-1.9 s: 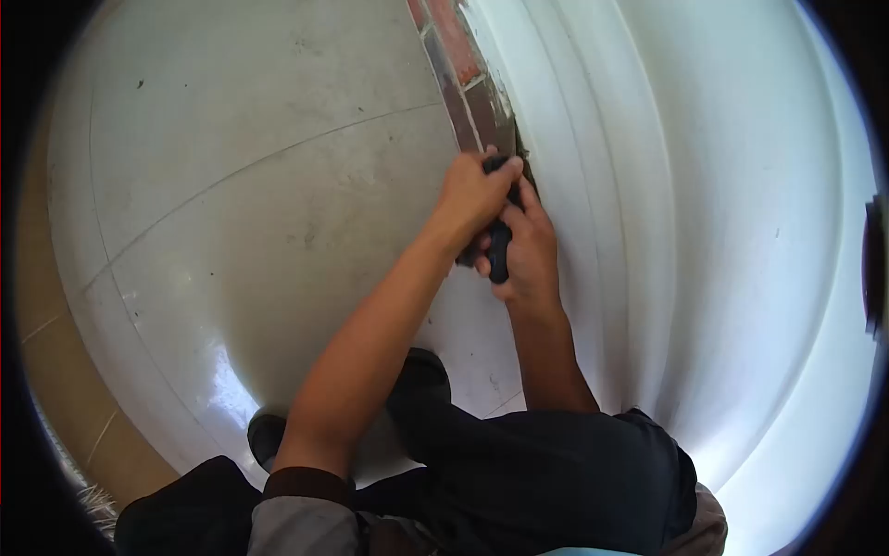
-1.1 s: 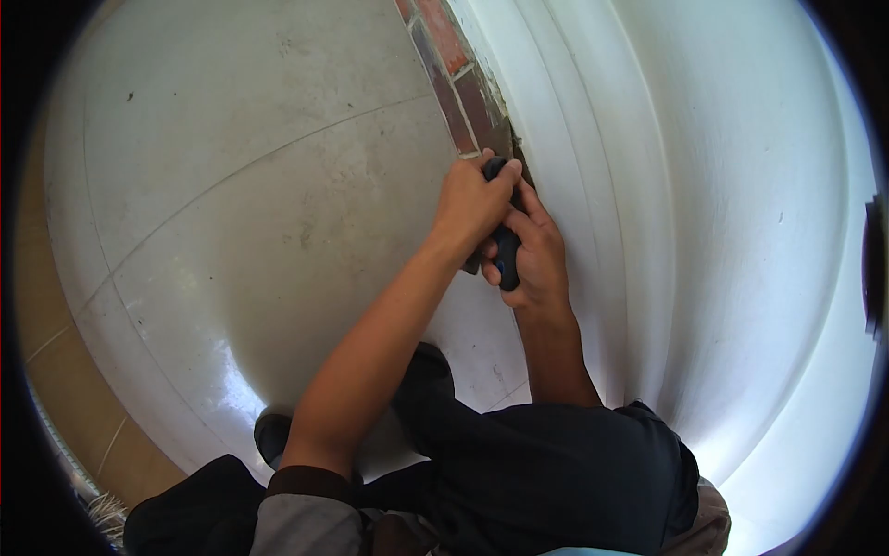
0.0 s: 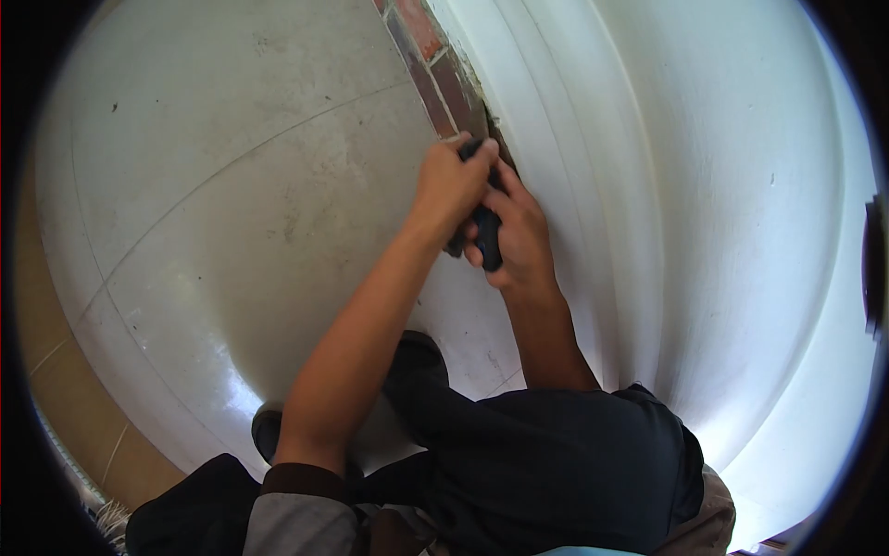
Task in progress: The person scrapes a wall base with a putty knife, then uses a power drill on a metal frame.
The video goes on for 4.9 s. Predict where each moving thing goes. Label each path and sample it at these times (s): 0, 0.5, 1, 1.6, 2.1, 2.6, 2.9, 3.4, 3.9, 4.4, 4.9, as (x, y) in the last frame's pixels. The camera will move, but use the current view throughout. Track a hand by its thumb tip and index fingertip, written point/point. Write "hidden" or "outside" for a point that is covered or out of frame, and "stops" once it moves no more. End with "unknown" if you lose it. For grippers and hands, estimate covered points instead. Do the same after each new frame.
putty knife with black and blue handle: (482, 186) (501, 226) (509, 226) (511, 236) (503, 222) (500, 200) (499, 194) (488, 186) (482, 172) (465, 152) (465, 156)
dark gray rag: (468, 156) (491, 203) (496, 201) (500, 212) (490, 194) (485, 178) (481, 173) (473, 160) (468, 143) (453, 124) (445, 129)
left hand: (492, 149)/(480, 158) (512, 196)/(488, 193) (520, 187)/(500, 196) (524, 203)/(506, 213) (515, 190)/(498, 207) (508, 165)/(482, 151) (506, 161)/(494, 166) (493, 138)/(481, 162) (493, 128)/(480, 149) (474, 116)/(464, 135) (472, 121)/(452, 131)
right hand: (481, 178)/(472, 150) (503, 232)/(499, 198) (514, 230)/(504, 194) (513, 239)/(509, 206) (504, 229)/(500, 193) (501, 206)/(495, 170) (501, 203)/(495, 167) (484, 182)/(479, 149) (479, 166)/(475, 133) (463, 148)/(459, 117) (468, 159)/(455, 131)

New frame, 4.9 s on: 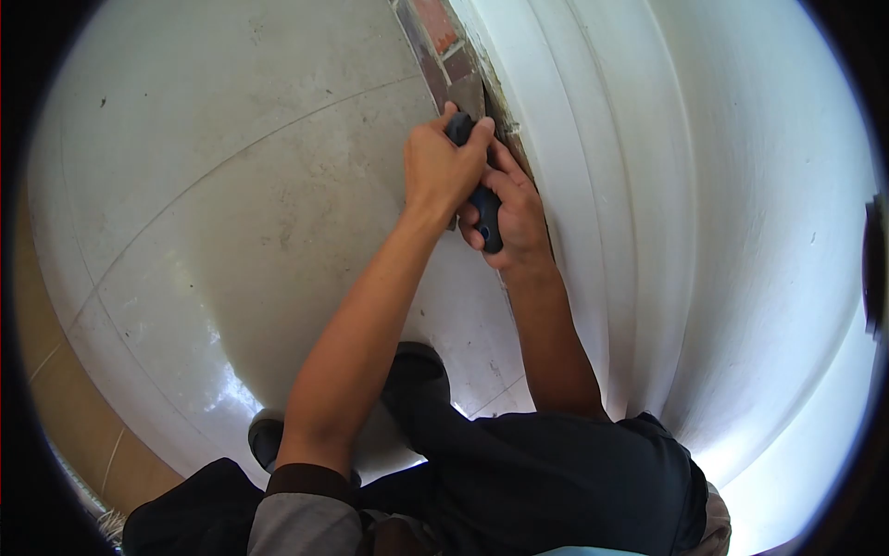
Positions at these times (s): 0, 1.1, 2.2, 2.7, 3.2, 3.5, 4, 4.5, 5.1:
putty knife with black and blue handle: (479, 165) (477, 160) (482, 149) (476, 139) (472, 126) (477, 132) (481, 134) (483, 160) (480, 150)
dark gray rag: (458, 133) (455, 122) (467, 114) (466, 102) (463, 88) (466, 93) (465, 90) (470, 125) (464, 117)
left hand: (489, 128)/(465, 135) (480, 116)/(450, 133) (497, 98)/(483, 133) (495, 90)/(478, 117) (493, 87)/(474, 112) (493, 83)/(474, 106) (497, 89)/(475, 115) (495, 113)/(480, 142) (492, 106)/(479, 137)
right hand: (483, 171)/(469, 136) (487, 151)/(465, 124) (482, 139)/(476, 107) (477, 123)/(470, 88) (471, 113)/(467, 80) (478, 129)/(471, 91) (485, 121)/(474, 83) (478, 155)/(475, 115) (481, 143)/(473, 111)

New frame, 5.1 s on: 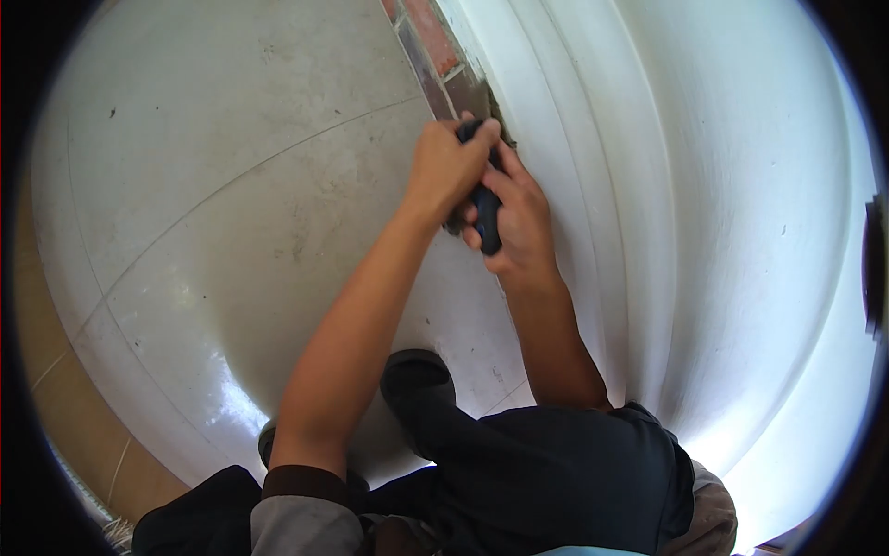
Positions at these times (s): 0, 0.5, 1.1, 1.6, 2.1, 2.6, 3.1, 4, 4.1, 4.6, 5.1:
putty knife with black and blue handle: (482, 167) (490, 189) (492, 188) (497, 209) (492, 191) (510, 216) (508, 267) stops
dark gray rag: (467, 136) (472, 156) (473, 154) (479, 177) (474, 158) (412, 154) (500, 136) (509, 173) (492, 133) (468, 109) (462, 98)
left hand: (492, 126)/(480, 154) (493, 141)/(479, 167) (495, 135)/(477, 159) (506, 170)/(487, 180) (510, 152)/(493, 176) (414, 131)/(416, 131) (513, 152)/(501, 108) (523, 194)/(510, 149) (515, 162)/(489, 113) (493, 127)/(458, 91) (492, 115)/(471, 90)
right hand: (484, 161)/(475, 131) (489, 179)/(478, 147) (490, 177)/(479, 147) (499, 206)/(492, 175) (499, 192)/(494, 163) (502, 254)/(509, 192) (500, 314)/(503, 252) (496, 308)/(500, 248) (498, 317)/(502, 255) stops

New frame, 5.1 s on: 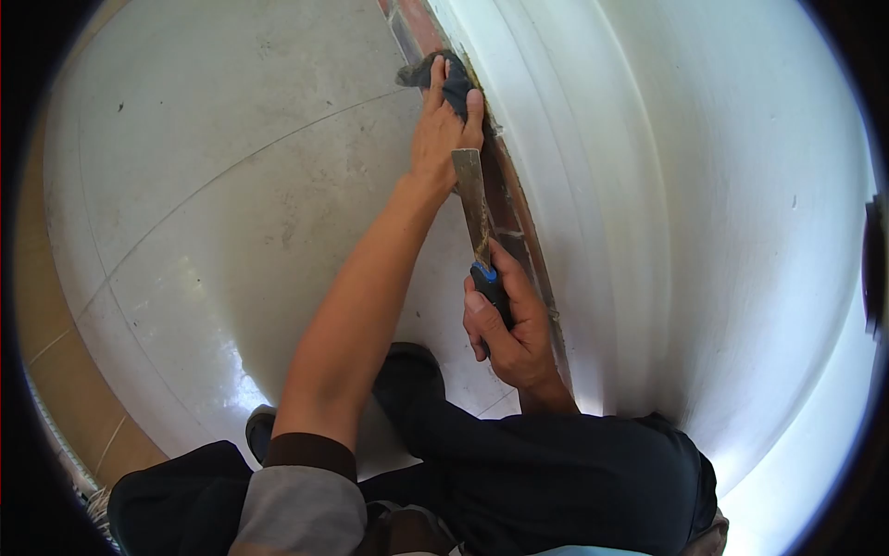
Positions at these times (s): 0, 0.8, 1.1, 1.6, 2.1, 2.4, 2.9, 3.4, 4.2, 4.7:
putty knife with black and blue handle: (481, 254) (467, 270) (460, 274) (484, 255) (489, 232) (489, 229) (484, 227) (467, 206) (469, 172) (462, 165)
dark gray rag: (449, 83) (496, 187) (487, 159) (431, 259) (461, 259) (463, 254) (459, 251) (446, 236) (447, 195) (439, 191)
left hand: (478, 98)/(459, 76) (523, 212)/(502, 164) (522, 190)/(494, 141) (432, 217)/(433, 201) (485, 203)/(478, 228) (486, 204)/(481, 223) (483, 201)/(479, 224) (467, 187)/(466, 205) (464, 148)/(454, 140) (457, 138)/(453, 139)
right hand: (471, 298)/(479, 238) (465, 319)/(459, 253) (463, 322)/(457, 255) (486, 257)/(474, 250) (490, 221)/(475, 220) (488, 221)/(472, 219) (483, 218)/(467, 213) (469, 203)/(455, 197) (466, 164)/(450, 158) (454, 154)/(440, 150)

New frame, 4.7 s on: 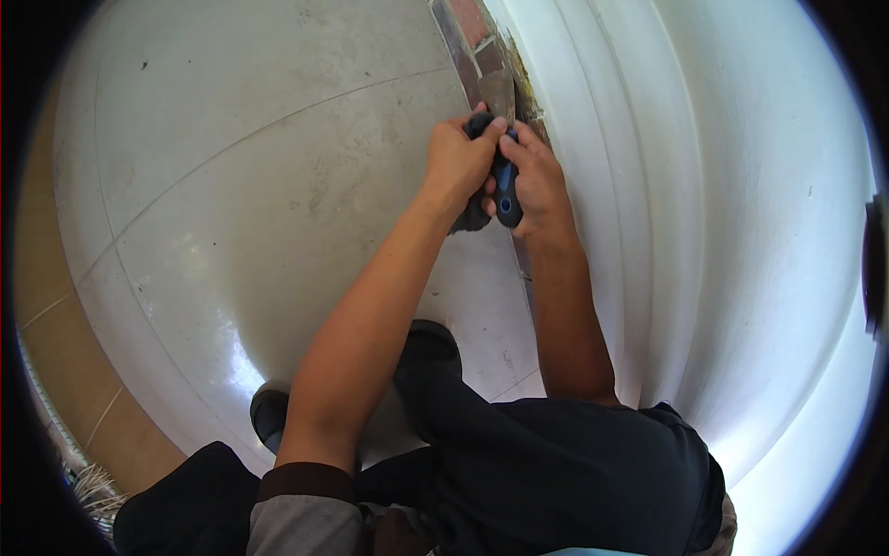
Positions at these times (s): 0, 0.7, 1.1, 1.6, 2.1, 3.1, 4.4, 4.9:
putty knife with black and blue handle: (504, 143) (519, 201) (553, 226) (551, 226) (564, 226) (581, 233) (544, 178) (568, 238)
dark gray rag: (478, 167) (451, 163) (493, 131) (487, 154) (499, 187) (473, 94) (439, 156) (426, 140)
left hand: (501, 116)/(493, 119) (437, 124)/(448, 121) (528, 140)/(507, 105) (534, 170)/(510, 127) (542, 199)/(508, 160) (514, 90)/(484, 61) (400, 98)/(404, 100) (386, 91)/(408, 96)
right hand: (499, 131)/(484, 126) (518, 206)/(507, 185) (553, 241)/(545, 214) (549, 246)/(538, 216) (559, 246)/(553, 209) (569, 260)/(565, 223) (528, 193)/(511, 156) (549, 244)/(529, 222)

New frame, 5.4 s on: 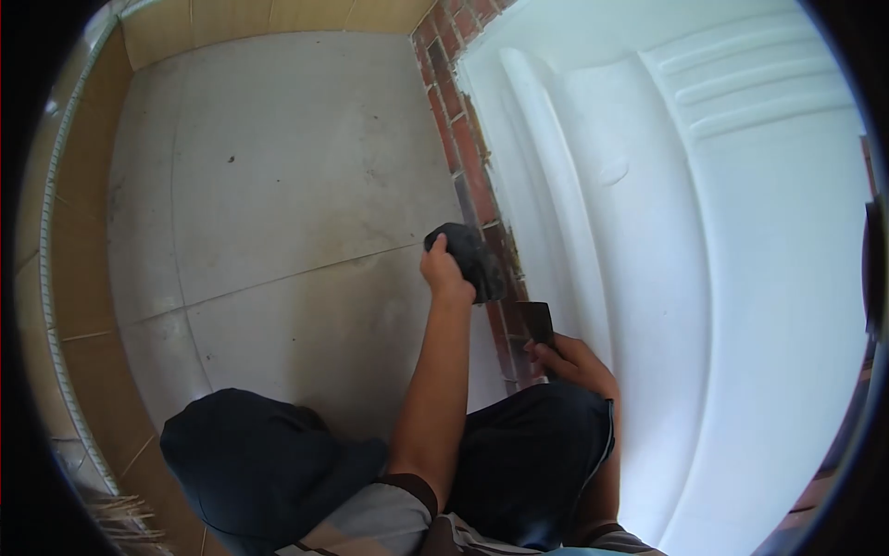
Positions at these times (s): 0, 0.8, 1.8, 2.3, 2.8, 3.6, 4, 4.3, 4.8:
putty knife with black and blue handle: (547, 349) (509, 323) (502, 316) (507, 327) (508, 309) (499, 266) (497, 262) (495, 263) (500, 272)
dark gray rag: (468, 260) (414, 228) (436, 243) (474, 289) (495, 290) (491, 247) (491, 242) (490, 240) (496, 252)
left hand: (436, 234)/(445, 231) (389, 198)/(396, 193) (424, 214)/(420, 209) (480, 268)/(470, 264) (515, 280)/(504, 282) (510, 237)/(503, 247) (510, 236)/(501, 248) (508, 236)/(500, 249) (512, 243)/(501, 259)
right hand: (537, 348)/(528, 352) (500, 324)/(495, 314) (498, 317)/(496, 298) (507, 322)/(506, 304) (508, 300)/(513, 279) (496, 257)/(497, 241) (498, 251)/(495, 238) (493, 249)/(491, 238) (503, 254)/(499, 241)

